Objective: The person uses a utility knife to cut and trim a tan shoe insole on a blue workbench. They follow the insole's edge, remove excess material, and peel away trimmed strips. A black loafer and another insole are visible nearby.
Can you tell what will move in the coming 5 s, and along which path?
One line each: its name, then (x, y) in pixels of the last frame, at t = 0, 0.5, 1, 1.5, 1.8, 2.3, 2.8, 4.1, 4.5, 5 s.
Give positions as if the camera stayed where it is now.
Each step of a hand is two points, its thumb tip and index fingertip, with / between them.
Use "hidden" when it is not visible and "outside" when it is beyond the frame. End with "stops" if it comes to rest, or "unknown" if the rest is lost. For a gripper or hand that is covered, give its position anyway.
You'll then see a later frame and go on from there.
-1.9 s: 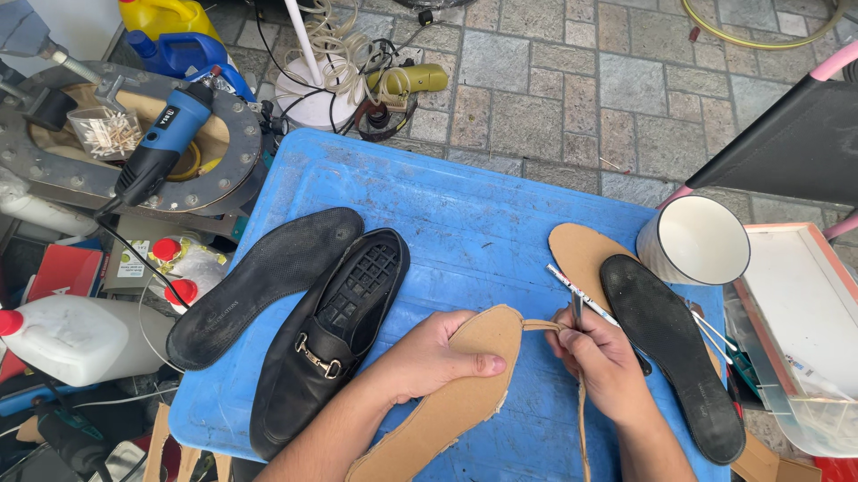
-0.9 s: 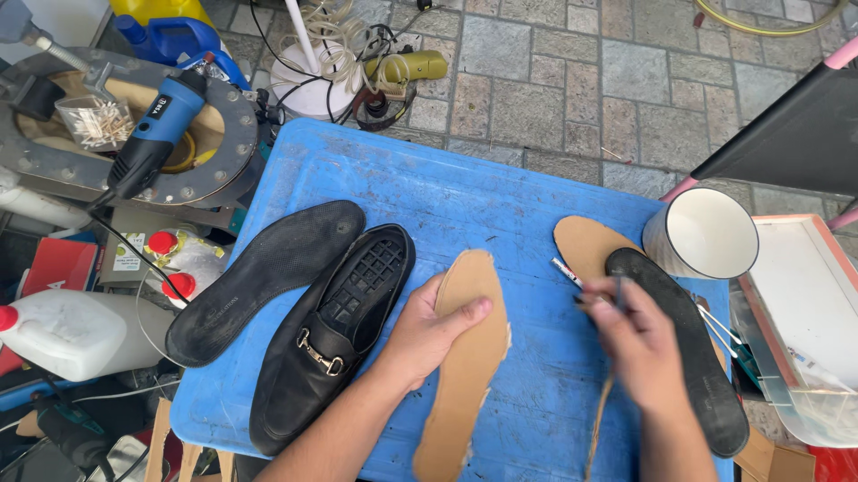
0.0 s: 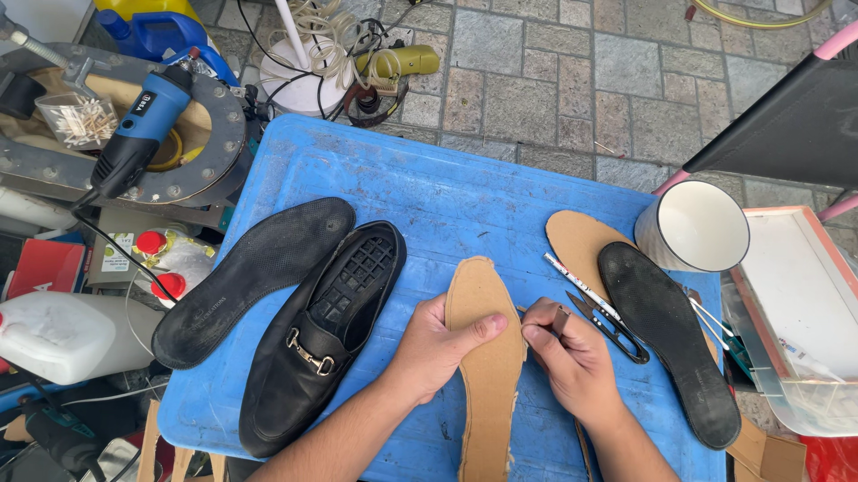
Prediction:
tan cardboard insole with rough edges: (489, 375) (472, 349) (482, 287) (485, 301) (482, 263) stops
slim metal utility knife: (559, 323) (599, 301) (613, 270) (620, 317) (646, 317) (617, 348) (605, 345) (588, 378) (584, 383) (606, 378)
long thin tan cardboard strip: (582, 442) (588, 296) stops
left hand: (498, 321)/(500, 311) (474, 298)/(426, 227) (488, 307)/(444, 226) (512, 374)/(537, 323) (490, 293)/(527, 281) (518, 328)/(522, 295) (515, 336)/(524, 297) stops
right hand: (531, 331)/(524, 334) (586, 303)/(584, 280) (598, 300)/(615, 264) (586, 298)/(590, 287) (596, 305)/(592, 292) (571, 322)/(570, 313) (559, 322)/(562, 317) (555, 342)/(568, 342) (554, 346)/(567, 350) (566, 342)/(575, 342)

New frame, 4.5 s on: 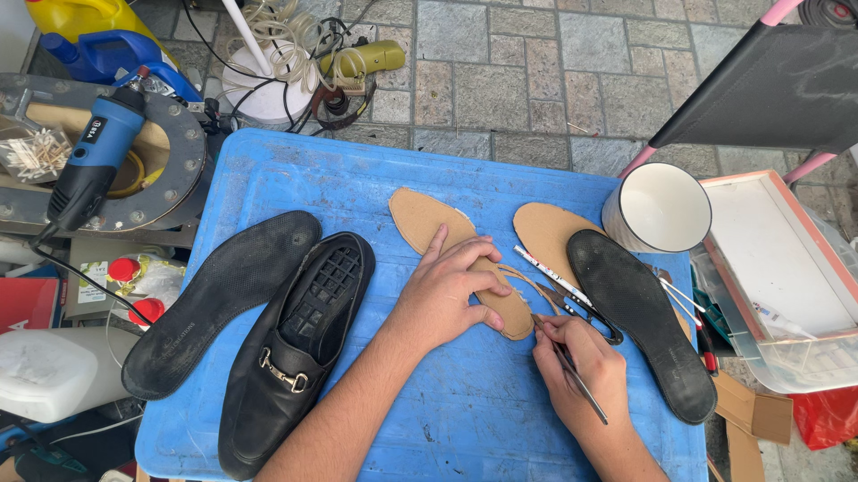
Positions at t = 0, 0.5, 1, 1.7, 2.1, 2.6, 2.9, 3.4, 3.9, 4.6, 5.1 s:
tan cardboard insole with rough edges: (460, 261) (460, 261) (460, 261) (483, 280) (458, 352) (429, 350) (427, 351) (427, 351) (450, 350) (476, 366) (491, 360)
slim metal utility knife: (571, 371) (592, 363) (576, 376) (640, 363) (615, 340) (586, 335) (582, 335) (559, 355) (557, 336) (530, 310) (533, 323)
left hand: (498, 330)/(503, 296) (502, 330)/(507, 294) (505, 328)/(506, 294) (538, 319)/(545, 275) (521, 354)/(504, 285) (496, 341)/(486, 299) (494, 342)/(485, 301) (493, 338)/(484, 301) (497, 331)/(478, 289) (476, 303)/(461, 267) (495, 337)/(470, 275)
right hand: (539, 337)/(551, 339) (551, 331)/(559, 331) (543, 339)/(559, 343) (602, 313)/(612, 316) (565, 311)/(569, 307) (541, 310)/(544, 308) (537, 311)/(539, 308) (524, 323)/(535, 321) (521, 308)/(526, 305) (496, 281)/(502, 281) (500, 292)/(509, 291)

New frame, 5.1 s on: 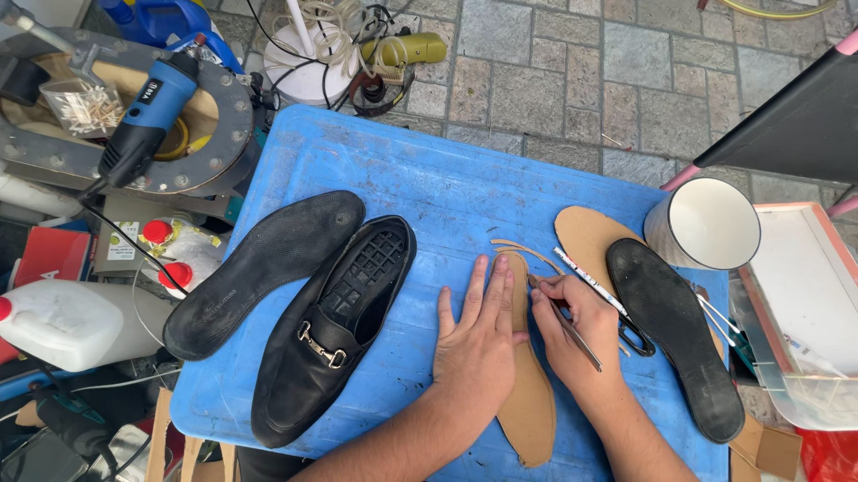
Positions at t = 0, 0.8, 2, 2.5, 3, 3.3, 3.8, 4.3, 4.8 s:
tan cardboard insole with rough edges: (520, 359) (522, 357) (508, 328) (507, 326) (507, 326) (507, 326) (510, 323) (507, 306) (508, 304)
slim metal utility knife: (567, 327) (565, 347) (558, 306) (541, 323) (544, 334) (552, 343) (585, 334) (573, 334) (570, 330)
left hand: (524, 336)/(507, 272) (521, 322)/(504, 263) (509, 334)/(493, 255) (507, 327)/(490, 254) (506, 325)/(489, 252) (506, 326)/(489, 254) (511, 325)/(494, 251) (505, 309)/(501, 264) (513, 333)/(502, 262)
right hand: (536, 292)/(544, 292) (534, 315)/(545, 313) (526, 276)/(531, 276) (515, 290)/(523, 290) (516, 302)/(527, 300) (522, 315)/(531, 311) (539, 307)/(542, 304) (531, 308)/(533, 301) (531, 302)/(536, 301)

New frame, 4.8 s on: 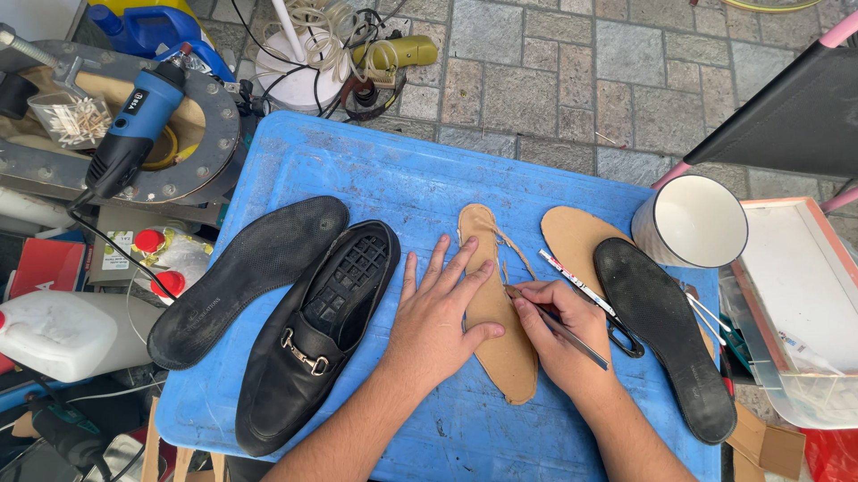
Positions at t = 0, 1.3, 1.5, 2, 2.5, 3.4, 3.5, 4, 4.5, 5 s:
tan cardboard insole with rough edges: (496, 305) (494, 303) (495, 303) (495, 303) (494, 305) (491, 278) (492, 278) (482, 266) (474, 267) (537, 368)
slim metal utility knife: (559, 329) (566, 356) (568, 365) (580, 387) (568, 436) (578, 415) (576, 418) (576, 445) (669, 391) (632, 267)
left hand: (501, 334)/(489, 263) (501, 325)/(485, 256) (502, 325)/(486, 254) (503, 327)/(485, 256) (502, 328)/(485, 257) (525, 361)/(522, 306) (525, 362)/(522, 307) (523, 341)/(512, 288) (530, 344)/(539, 285) (537, 273)/(534, 274)
right hand: (519, 302)/(525, 301) (532, 338)/(538, 332) (534, 343)/(543, 337) (542, 358)/(551, 352) (540, 394)/(550, 391) (552, 374)/(562, 371) (552, 372)/(561, 376) (552, 399)/(559, 401) (639, 348)/(632, 342) (551, 268)/(547, 238)

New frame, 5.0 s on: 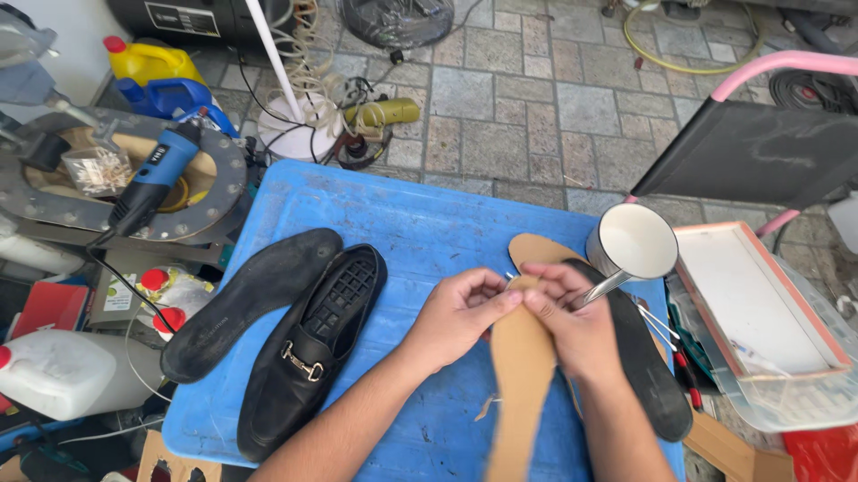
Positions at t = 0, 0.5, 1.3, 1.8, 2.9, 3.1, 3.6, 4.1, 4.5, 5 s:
tan cardboard insole with rough edges: (520, 382) (477, 368) (476, 359) (495, 360) (544, 287) (547, 286) (534, 272) (557, 263) (554, 262) (574, 261)
slim metal utility knife: (597, 291) (564, 296) (583, 291) (592, 287) (617, 279) (616, 281) (575, 281) (590, 281) (584, 279) (597, 279)
left hand: (517, 296)/(515, 299) (491, 281)/(498, 292) (458, 262)/(469, 269) (495, 297)/(501, 294) (495, 297)/(496, 297) (497, 307)/(502, 305) (498, 303)/(506, 306) (472, 295)/(487, 278) (501, 301)/(507, 300) (500, 303)/(492, 284)
right hand: (529, 293)/(526, 268) (513, 302)/(503, 299) (526, 286)/(525, 289) (540, 280)/(534, 278) (574, 266)/(568, 263) (572, 274)/(571, 267) (533, 292)/(530, 294) (555, 275)/(547, 281) (551, 280)/(543, 280) (573, 275)/(559, 278)

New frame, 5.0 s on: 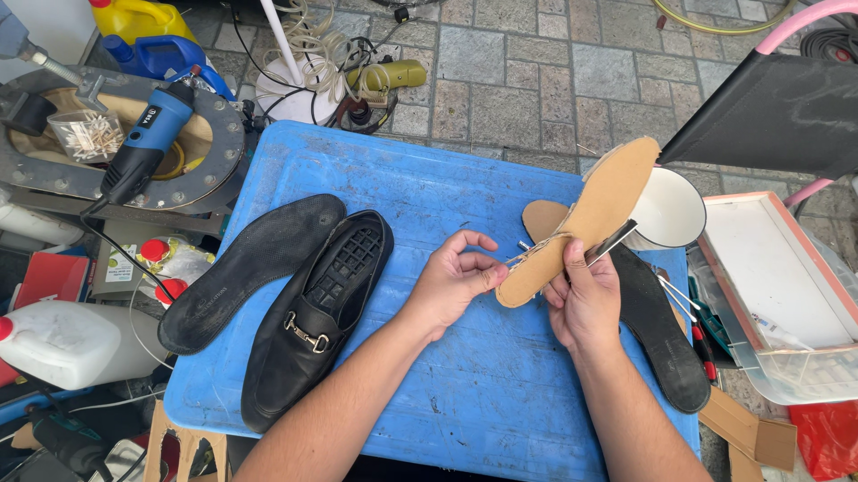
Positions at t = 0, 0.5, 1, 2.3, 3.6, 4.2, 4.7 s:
tan cardboard insole with rough edges: (585, 225) (592, 223) (475, 294) (463, 330) (466, 314) (476, 316) (481, 319)
slim metal utility knife: (609, 244) (612, 246) (683, 254) (550, 265) (512, 297) stops
left hand: (504, 270)/(495, 250) (512, 281)/(501, 257) (449, 217)/(452, 205) (473, 235)/(471, 217) (467, 224)/(469, 198) (468, 229)/(467, 203) (473, 236)/(469, 210)
right hand: (582, 240)/(567, 243) (588, 238)/(575, 240) (676, 237)/(646, 233) (549, 272)/(536, 234) (494, 302)/(486, 289) (492, 295)/(485, 279) (495, 289)/(487, 271)

